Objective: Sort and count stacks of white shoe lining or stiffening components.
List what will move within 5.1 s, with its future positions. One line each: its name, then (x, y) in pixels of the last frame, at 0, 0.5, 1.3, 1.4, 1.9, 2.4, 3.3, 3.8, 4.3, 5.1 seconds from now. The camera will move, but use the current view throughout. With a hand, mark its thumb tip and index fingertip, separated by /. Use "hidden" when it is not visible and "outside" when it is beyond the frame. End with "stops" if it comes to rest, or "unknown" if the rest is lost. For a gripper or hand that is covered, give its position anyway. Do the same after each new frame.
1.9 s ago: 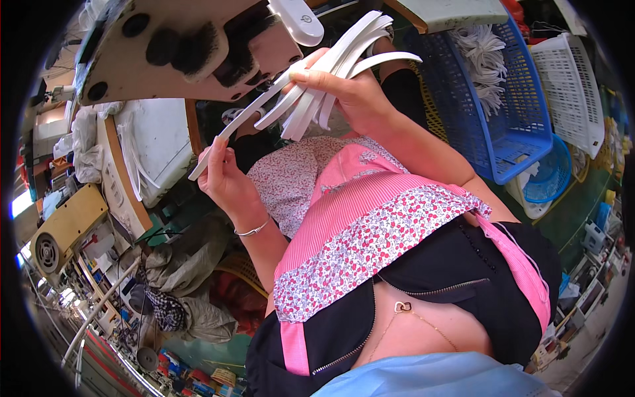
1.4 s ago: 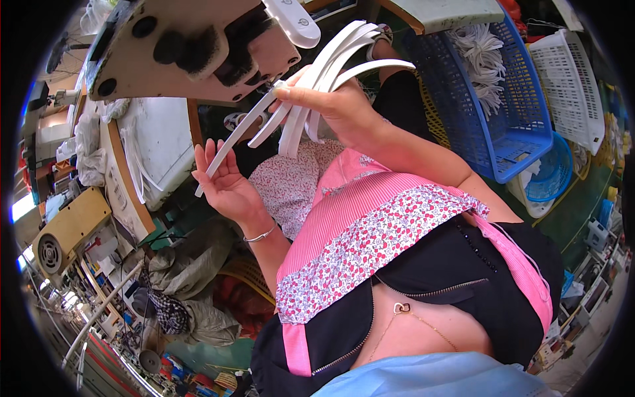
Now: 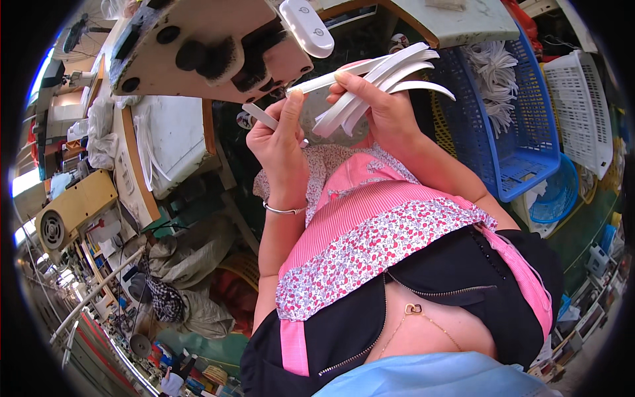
bundle of narrow white strips: (369, 85) (351, 77) (339, 77) (338, 76) (338, 79) (335, 81) (332, 91) (315, 100) (333, 100) (375, 85)
left hand: (294, 97)/(298, 97) (273, 105)/(278, 103) (283, 103)/(285, 105) (281, 102)/(287, 105) (271, 106)/(276, 105) (256, 117)/(264, 119) (209, 156)/(226, 148) (201, 178)/(218, 164) (186, 180)/(204, 174) (293, 103)/(302, 98)
right hand: (348, 78)/(340, 74) (328, 77)/(318, 74) (312, 89)/(304, 87) (311, 89)/(302, 86) (311, 89)/(304, 86) (306, 92)/(299, 88) (304, 93)/(301, 93) (286, 105)/(285, 109) (311, 94)/(306, 97) (355, 77)/(348, 72)

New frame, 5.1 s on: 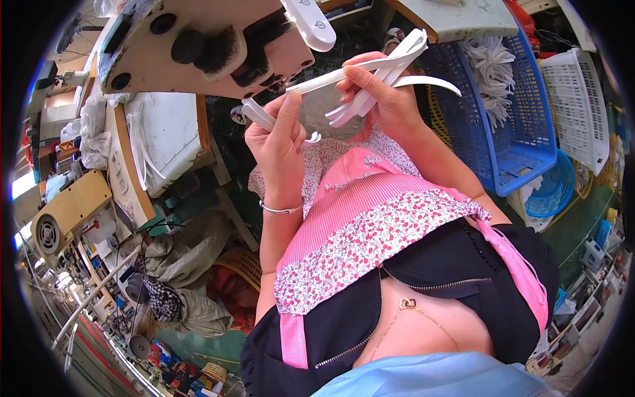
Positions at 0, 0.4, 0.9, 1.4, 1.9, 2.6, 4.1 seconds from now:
bundle of narrow white strips: (375, 79) (376, 69) (340, 73) (331, 81) (332, 79) (329, 84) (321, 99)
left hand: (291, 97)/(299, 92) (288, 94)/(289, 93) (249, 113)/(256, 113) (258, 115)/(259, 98) (259, 106)/(267, 115) (235, 121)/(241, 127) (194, 175)/(203, 170)
right hand: (354, 71)/(347, 66) (350, 63)/(341, 59) (308, 79)/(302, 76) (304, 84)/(295, 83) (304, 81)/(297, 80) (310, 77)/(299, 78) (291, 99)/(292, 100)

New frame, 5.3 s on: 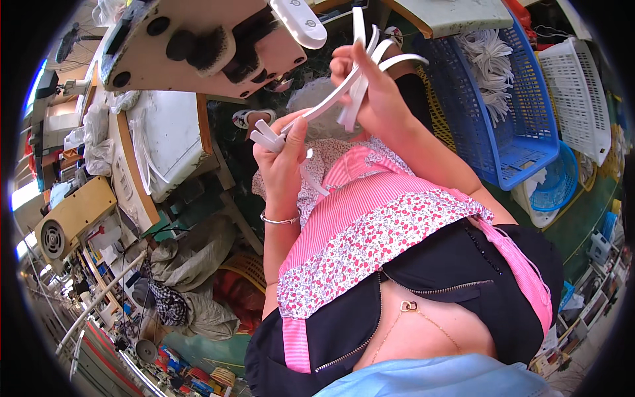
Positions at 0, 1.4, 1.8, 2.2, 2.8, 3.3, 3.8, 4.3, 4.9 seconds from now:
bundle of narrow white strips: (347, 87) (300, 90) (283, 100) (270, 117) (254, 143) (249, 159) (245, 168) (244, 168) (284, 146)
left hand: (300, 122)/(304, 111) (247, 116)/(254, 112) (264, 107)/(273, 97) (274, 98)/(273, 101) (254, 114)/(257, 116) (224, 139)/(234, 138) (200, 163)/(215, 155) (187, 182)/(202, 172) (310, 123)/(304, 113)
right hand: (357, 44)/(339, 56) (313, 75)/(307, 76) (306, 78)/(302, 79) (300, 85)/(294, 81) (312, 75)/(310, 73) (317, 67)/(311, 67) (292, 88)/(295, 90) (287, 95)/(289, 96) (347, 43)/(332, 55)

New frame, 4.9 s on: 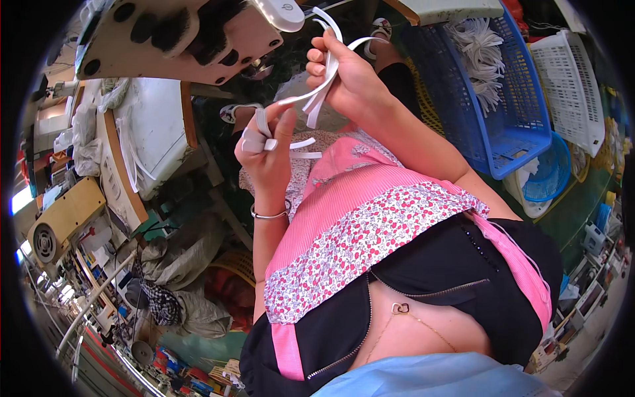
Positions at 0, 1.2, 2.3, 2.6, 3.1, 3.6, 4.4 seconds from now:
bundle of narrow white strips: (266, 137) (263, 133) (245, 111) (240, 111) (240, 111) (231, 137) (249, 126)
left hand: (292, 112)/(285, 102) (290, 120)/(284, 100) (269, 81)/(270, 82) (267, 78)/(268, 84) (264, 77)/(265, 84) (234, 102)/(239, 107) (246, 101)/(249, 84)
right hand: (329, 30)/(314, 43) (347, 19)/(335, 22) (300, 68)/(298, 64) (299, 63)/(295, 60) (295, 62)/(290, 60) (280, 71)/(276, 71) (275, 77)/(272, 75)

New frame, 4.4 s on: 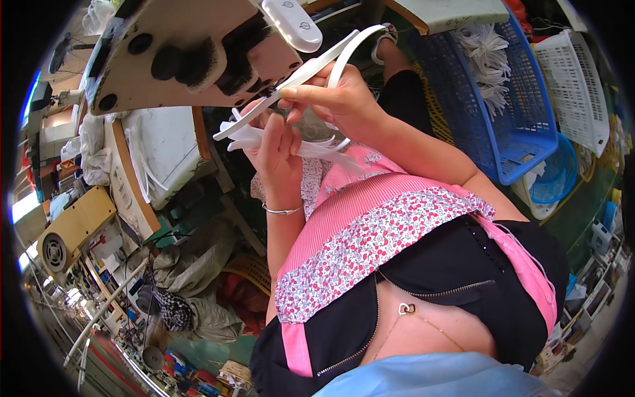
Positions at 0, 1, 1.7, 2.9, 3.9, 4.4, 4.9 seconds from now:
bundle of narrow white strips: (266, 141) (252, 156) (242, 177) (271, 140) (266, 141) (251, 162) (269, 135)
left hand: (263, 115)/(265, 98) (238, 123)/(246, 121) (199, 165)/(208, 150) (282, 109)/(290, 104) (268, 103)/(276, 101) (223, 134)/(234, 126) (272, 105)/(275, 100)
right hand: (292, 92)/(288, 89) (311, 75)/(306, 70) (287, 95)/(289, 94) (318, 96)/(311, 93) (308, 76)/(299, 74) (297, 84)/(287, 84) (296, 83)/(285, 83)

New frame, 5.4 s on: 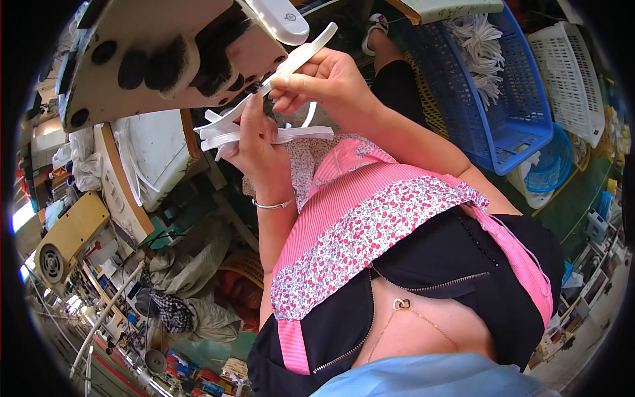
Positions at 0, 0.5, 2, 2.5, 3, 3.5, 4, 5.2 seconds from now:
bundle of narrow white strips: (258, 134) (245, 153) (118, 152) (128, 166) (133, 158) (129, 163) stops
white sheet of pre-cut strips: hidden hidden hidden outside outside outside (328, 87) (308, 93)
left hand: (262, 107)/(257, 94) (226, 120)/(234, 120) (127, 122)/(125, 136) (134, 122)/(119, 130) (157, 133)/(140, 136) (317, 123)/(316, 116) (310, 94)/(312, 79) (272, 99)/(277, 95)
right hand: (283, 81)/(275, 79) (304, 62)/(296, 58) (348, 61)/(347, 65) outside outside outside (353, 130)/(339, 106) (315, 110)/(305, 101)

